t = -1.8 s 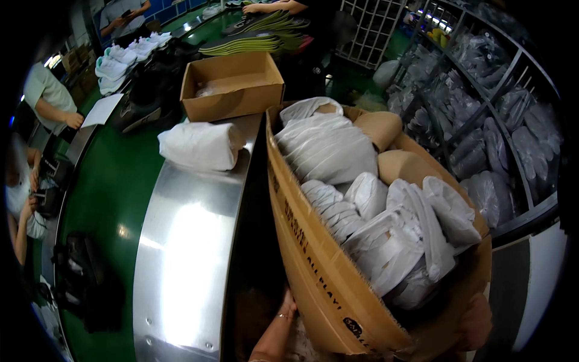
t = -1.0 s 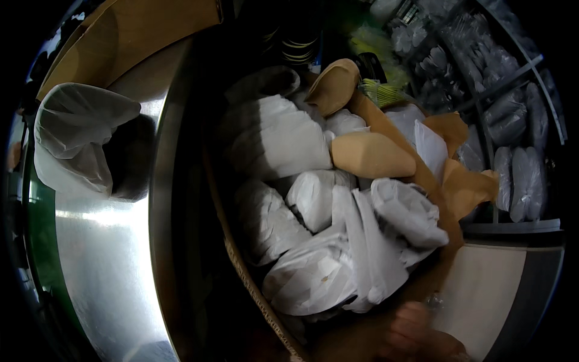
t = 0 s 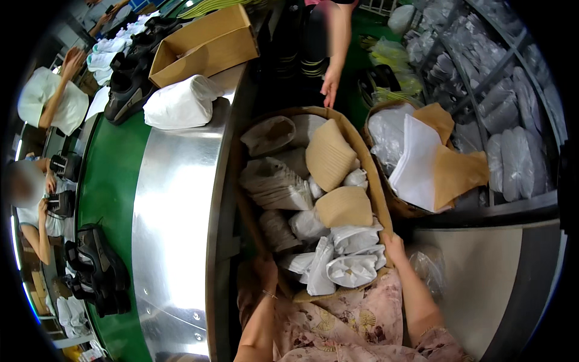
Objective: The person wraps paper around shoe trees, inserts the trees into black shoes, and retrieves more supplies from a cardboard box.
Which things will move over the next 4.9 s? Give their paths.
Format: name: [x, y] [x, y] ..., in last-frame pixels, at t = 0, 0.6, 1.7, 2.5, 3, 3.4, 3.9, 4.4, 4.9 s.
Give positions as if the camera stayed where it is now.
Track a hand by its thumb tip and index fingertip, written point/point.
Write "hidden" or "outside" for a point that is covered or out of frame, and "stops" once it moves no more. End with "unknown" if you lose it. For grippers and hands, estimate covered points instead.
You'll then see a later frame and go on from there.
large cardboard supply box: [312, 204] [318, 179] stops
paper-wrapped shoe tree: [285, 188] [285, 188] [329, 198] [305, 120] [287, 110] [291, 108] hidden hidden hidden
paper-wrapped shoe tree: hidden hidden hidden hidden hidden hidden [311, 152] [322, 175] [201, 194]
left hand: [267, 251]/[271, 258] [270, 219]/[262, 220] [279, 244]/[291, 218] [272, 225]/[268, 220] [270, 171]/[256, 164] [279, 181]/[263, 171] [310, 162]/[299, 149] [281, 177]/[303, 161] [161, 207]/[177, 196]
right hand: [384, 235]/[386, 234] [313, 156]/[317, 143] [372, 218]/[355, 213] [315, 142]/[318, 130] [297, 118]/[297, 111] [315, 97]/[317, 92] [317, 88]/[324, 99] [347, 224]/[361, 175] [351, 229]/[337, 194]

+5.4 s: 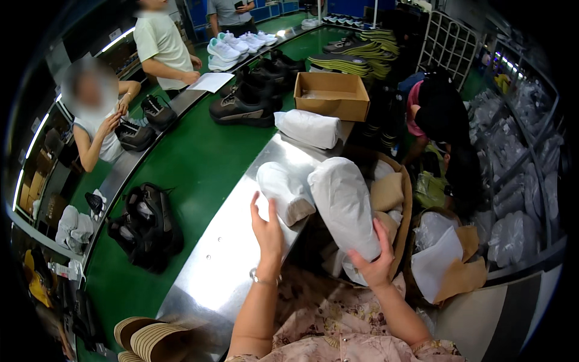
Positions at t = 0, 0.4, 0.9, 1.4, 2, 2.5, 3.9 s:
paper-wrapped shoe tree: [345, 206] [325, 246] [340, 303] [347, 321] [346, 317] [350, 295] [351, 294]
left hand: [270, 201]/[257, 192] [311, 243]/[313, 227] [311, 300]/[317, 286] [309, 312]/[319, 299] [316, 316]/[319, 302] [324, 299]/[324, 285] [328, 283]/[338, 275]
right hand: [351, 252]/[375, 221] [376, 243]/[365, 225] [353, 266]/[346, 266] [363, 296]/[343, 298] [348, 313]/[356, 312] [347, 288]/[357, 276] [334, 321]/[331, 310]

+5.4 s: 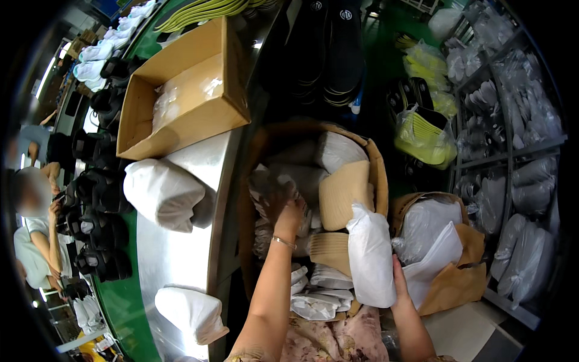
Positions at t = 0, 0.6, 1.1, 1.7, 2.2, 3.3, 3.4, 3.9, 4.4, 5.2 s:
paper-wrapped shoe tree: [371, 256] [326, 271] [325, 282] [325, 282] [325, 282] [325, 282] [325, 282] hidden hidden hidden
paper-wrapped shoe tree: [300, 181] [300, 181] [300, 181] [299, 184] [309, 186] [314, 206] [314, 207] [329, 229] [319, 243] [317, 239]
paper-wrapped shoe tree: [294, 152] [294, 152] [294, 152] [294, 152] [294, 152] hidden hidden hidden hidden [284, 159]
nested stack of wrapped shoe trees: [276, 197] [271, 220] [272, 220] [267, 215] [255, 221] stops
left hand: [301, 198]/[292, 181] [289, 242]/[274, 227] [295, 253]/[275, 236] [284, 231]/[272, 226] [302, 183]/[299, 186] [288, 209]/[302, 211] [289, 210]/[304, 209] [308, 235]/[298, 222] [277, 163]/[269, 163] [282, 172]/[258, 176]
right hand: [394, 255]/[379, 256] [345, 254]/[351, 245] [274, 178]/[276, 166] [303, 184]/[301, 172] [317, 211]/[316, 198] [331, 233]/[340, 200] [330, 237]/[341, 200] [338, 249]/[348, 232] [332, 269]/[348, 232] [315, 273]/[339, 238]

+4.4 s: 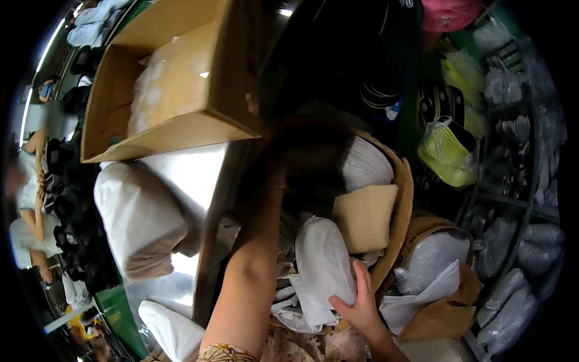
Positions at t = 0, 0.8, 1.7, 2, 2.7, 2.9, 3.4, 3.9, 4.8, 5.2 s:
paper-wrapped shoe tree: [323, 267] [322, 263] outside outside outside hidden hidden hidden hidden hidden
paper-wrapped shoe tree: hidden [298, 160] [244, 340] [169, 353] [163, 231] [87, 288] stops
left hand: [287, 152]/[277, 150] [294, 175]/[263, 172] [228, 341]/[252, 337] [164, 349]/[186, 354] [146, 236]/[151, 232] [97, 307]/[104, 288] outside/[106, 354] [91, 354]/outside [78, 357]/[82, 357] unknown
right hand: [332, 299]/[357, 263] [313, 299]/[345, 266] outside/[316, 297] outside/[216, 340] unknown

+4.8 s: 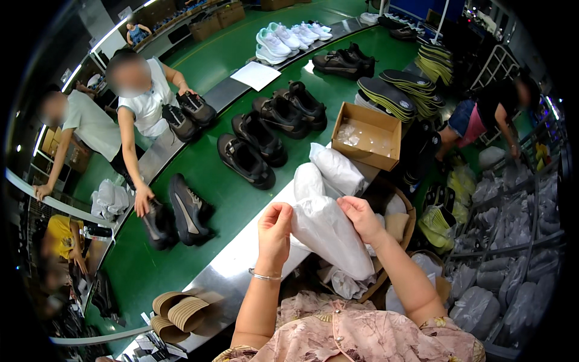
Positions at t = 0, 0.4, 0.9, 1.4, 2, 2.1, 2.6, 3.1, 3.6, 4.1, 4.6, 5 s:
paper-wrapped shoe tree: [331, 233] [326, 213] [320, 210] [322, 231] [325, 235] [326, 235] [322, 242] [305, 212] [285, 217] [263, 202] [271, 219] [255, 203]
left hand: [287, 206]/[290, 208] [340, 235]/[344, 220] [351, 224]/[337, 200] [365, 236]/[355, 206] [356, 251]/[353, 231] [357, 251]/[352, 231] [335, 240]/[328, 229] [267, 230]/[256, 225] [268, 208]/[277, 201] [248, 200]/[252, 193] [238, 202]/[242, 202] [220, 187]/[236, 186]
right hand: [341, 200]/[335, 210] [344, 186]/[340, 201] [327, 203]/[323, 197] [363, 226]/[356, 208] [336, 204]/[326, 210] [335, 205]/[326, 212] [328, 215]/[324, 225] [323, 188]/[315, 197] [282, 191]/[276, 199] [275, 222]/[294, 192] [283, 234]/[292, 206] [261, 207]/[274, 185]

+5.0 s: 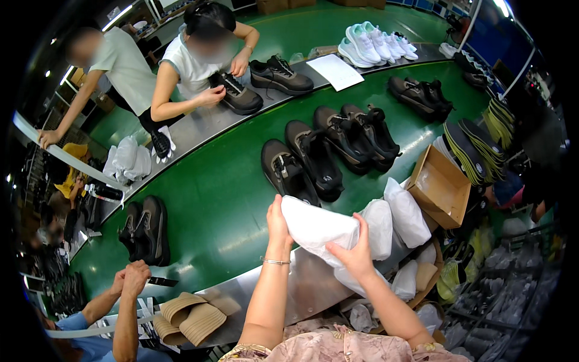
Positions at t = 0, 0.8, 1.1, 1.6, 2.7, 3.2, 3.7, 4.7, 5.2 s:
paper-wrapped shoe tree: [320, 231] [290, 186] [289, 191] hidden hidden hidden hidden hidden hidden
paper-wrapped shoe tree: [406, 213] [406, 213] [406, 213] [406, 213] [406, 213] [404, 215] [403, 217] [360, 231] [335, 193]
black shoe: [288, 174] [281, 171] [281, 173] [280, 174] [280, 189] [277, 195] [262, 194] stops
black shoe: [314, 160] [314, 160] [314, 160] [314, 160] [305, 160] [317, 168] [317, 168] [317, 168] [294, 162]
left hand: [279, 196]/[297, 200] [282, 176]/[283, 167] [280, 179]/[282, 171] [280, 180]/[279, 170] [281, 162]/[284, 162] [280, 171]/[284, 171] [351, 215]/[352, 204] [355, 207]/[357, 202] [308, 167]/[289, 155]
right hand: [332, 243]/[351, 221] [290, 200]/[301, 181] [292, 201]/[299, 186] [285, 196]/[288, 186] [320, 182]/[323, 180] [351, 116]/[350, 119] [413, 244]/[434, 229] [374, 260]/[396, 238] [343, 209]/[363, 190]

